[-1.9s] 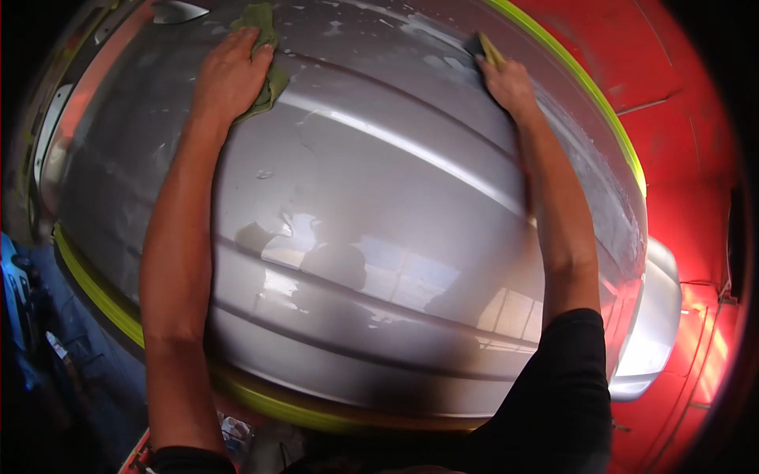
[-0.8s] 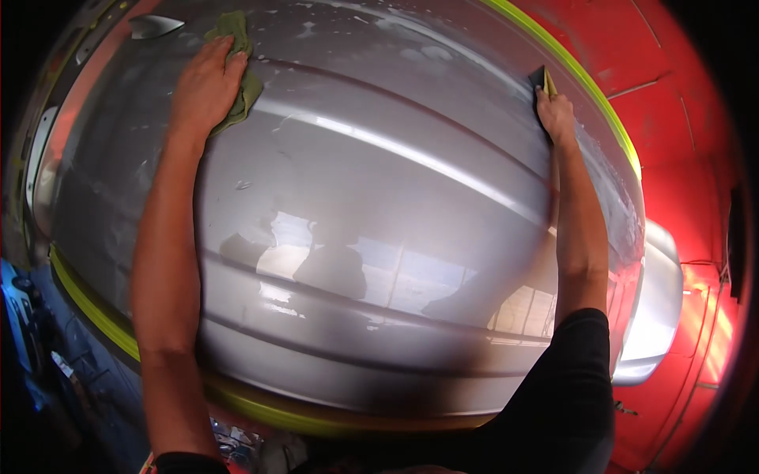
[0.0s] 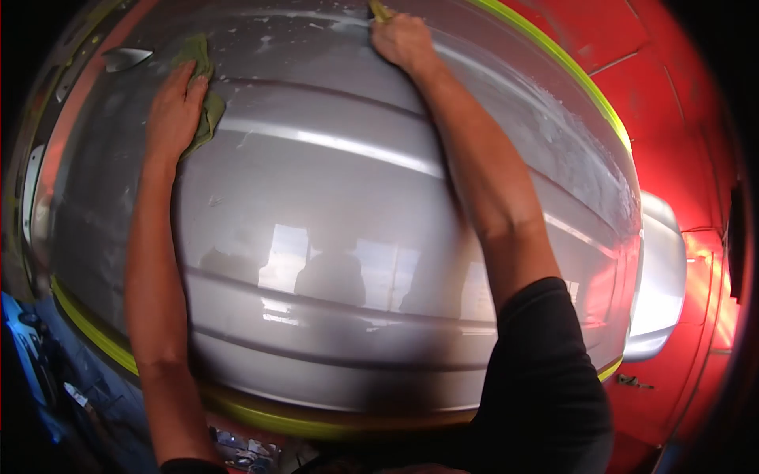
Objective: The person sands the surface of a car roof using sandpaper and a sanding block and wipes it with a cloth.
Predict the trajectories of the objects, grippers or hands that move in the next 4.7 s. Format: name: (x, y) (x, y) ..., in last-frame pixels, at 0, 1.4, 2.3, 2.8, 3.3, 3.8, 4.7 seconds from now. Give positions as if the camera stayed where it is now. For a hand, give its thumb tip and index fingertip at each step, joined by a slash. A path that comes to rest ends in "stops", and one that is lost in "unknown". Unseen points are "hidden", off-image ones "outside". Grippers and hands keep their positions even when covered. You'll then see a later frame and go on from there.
folded sandpaper with yellow sanding block: (379, 12) (410, 18) (484, 60) (501, 63) (495, 55) (421, 31) (580, 121)
right hand: (378, 27)/(385, 26) (404, 32)/(412, 35) (473, 67)/(477, 50) (487, 70)/(493, 74) (486, 63)/(491, 69) (420, 44)/(425, 46) (574, 120)/(576, 129)

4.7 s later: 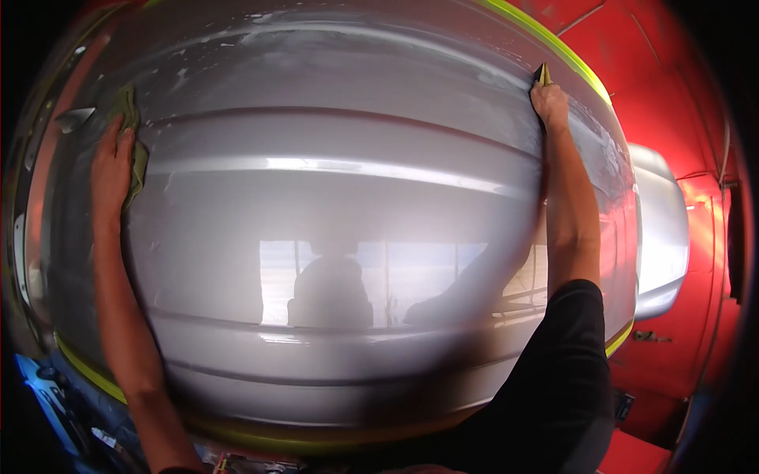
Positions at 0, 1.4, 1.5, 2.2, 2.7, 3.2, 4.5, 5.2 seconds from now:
folded sandpaper with yellow sanding block: (543, 77) (550, 125) (552, 124) (550, 124) (539, 131) (304, 75) (342, 47) (485, 71)
green cloth: (132, 145) (126, 147) (126, 147) (126, 147) (126, 147) (126, 147) (128, 125) (128, 122)
left hand: (125, 132)/(119, 118) (265, 150)/(267, 113) (333, 155)/(333, 116) (153, 255)/(140, 208) (188, 235)/(174, 182) (211, 128)/(203, 106) (144, 148)/(117, 123) (145, 146)/(118, 120)
right hand: (535, 77)/(541, 87) (547, 129)/(556, 124) (547, 128)/(555, 123) (542, 126)/(551, 129) (536, 136)/(539, 120) (309, 88)/(309, 61) (336, 60)/(342, 39) (474, 81)/(480, 73)

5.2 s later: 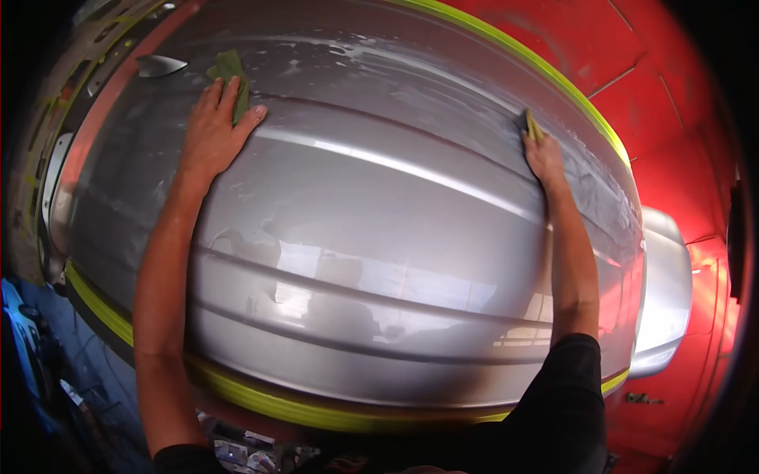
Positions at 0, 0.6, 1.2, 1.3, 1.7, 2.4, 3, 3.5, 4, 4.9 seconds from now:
folded sandpaper with yellow sanding block: (531, 126) (493, 130) (478, 123) (448, 105) (484, 103) (487, 98) (542, 132) (417, 91) (393, 92) (534, 170)
right hand: (522, 133)/(527, 127) (486, 139)/(485, 114) (469, 131)/(471, 108) (442, 115)/(442, 92) (480, 112)/(480, 94) (479, 101)/(489, 105) (539, 142)/(542, 138) (422, 108)/(421, 88) (408, 113)/(406, 102) (539, 186)/(534, 168)

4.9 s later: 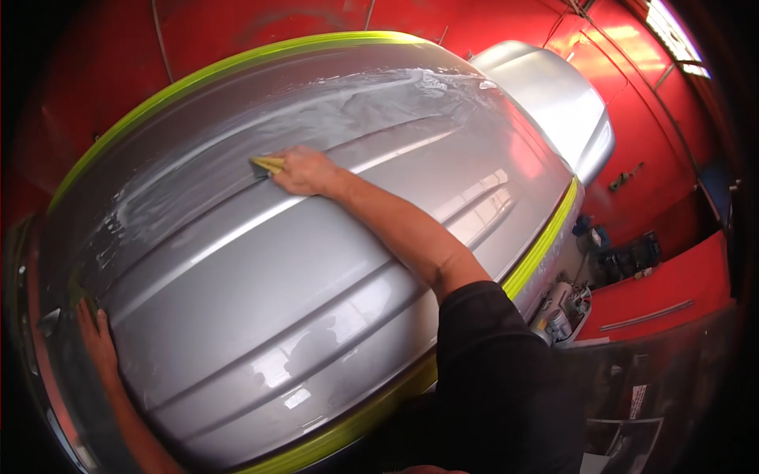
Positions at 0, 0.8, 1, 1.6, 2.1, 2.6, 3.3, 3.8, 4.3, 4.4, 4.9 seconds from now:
folded sandpaper with yellow sanding block: (266, 165) (297, 159) (295, 163) (294, 160) (293, 167) (302, 291) (256, 285) (157, 325) (148, 349) (189, 324) (140, 352)
green cloth: (81, 301) (82, 300) (91, 321) stops
left hand: (98, 311)/(82, 299) (98, 312)/(81, 299) (116, 308)/(103, 293) (389, 323)/(377, 277) (259, 404)/(238, 367) (143, 425)/(134, 413) (123, 412)/(108, 399) stops
right hand: (277, 172)/(269, 161) (305, 172)/(294, 159) (306, 172)/(300, 160) (300, 166)/(298, 160) (292, 174)/(288, 162) (322, 299)/(288, 289) (268, 300)/(235, 285) (168, 330)/(148, 321) (163, 353)/(139, 344) (202, 330)/(173, 323) (151, 356)/(132, 342)

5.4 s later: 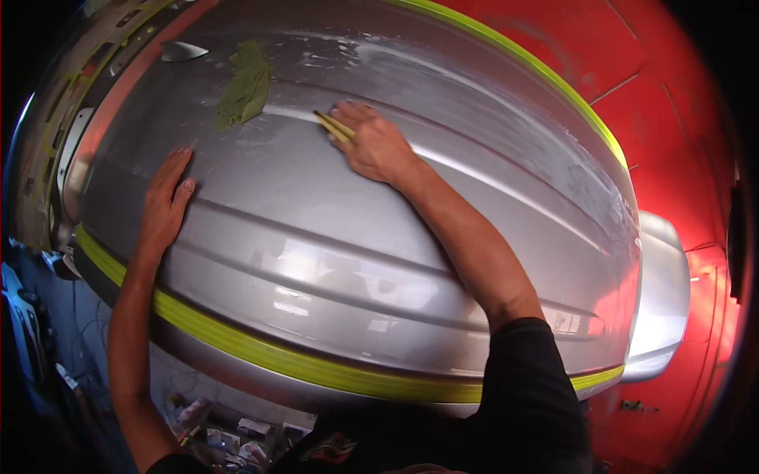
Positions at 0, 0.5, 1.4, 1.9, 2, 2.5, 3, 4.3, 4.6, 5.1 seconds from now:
folded sandpaper with yellow sanding block: (336, 124) (473, 140) (408, 100) (516, 118) (497, 116) (462, 101) (471, 106) (453, 130) (367, 82) (398, 69)
right hand: (334, 138)/(335, 114) (467, 148)/(472, 139) (409, 115)/(423, 129) (508, 124)/(512, 121) (491, 131)/(503, 129) (448, 124)/(461, 108) (455, 125)/(469, 108) (454, 139)/(447, 118) (369, 92)/(373, 77) (409, 81)/(405, 69)

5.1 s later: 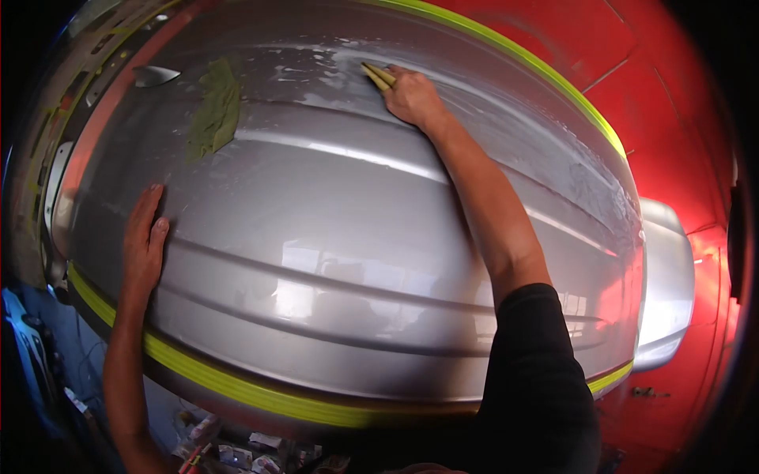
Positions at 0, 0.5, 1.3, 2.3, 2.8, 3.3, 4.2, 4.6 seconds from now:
folded sandpaper with yellow sanding block: (378, 76) (560, 146) (578, 159) (445, 119) (481, 132) (597, 201) (591, 205) (611, 224)
right hand: (391, 88)/(387, 74) (559, 153)/(563, 147) (575, 166)/(578, 170) (453, 136)/(463, 119) (482, 149)/(488, 138) (593, 207)/(593, 213) (585, 218)/(584, 220) (608, 229)/(606, 239)

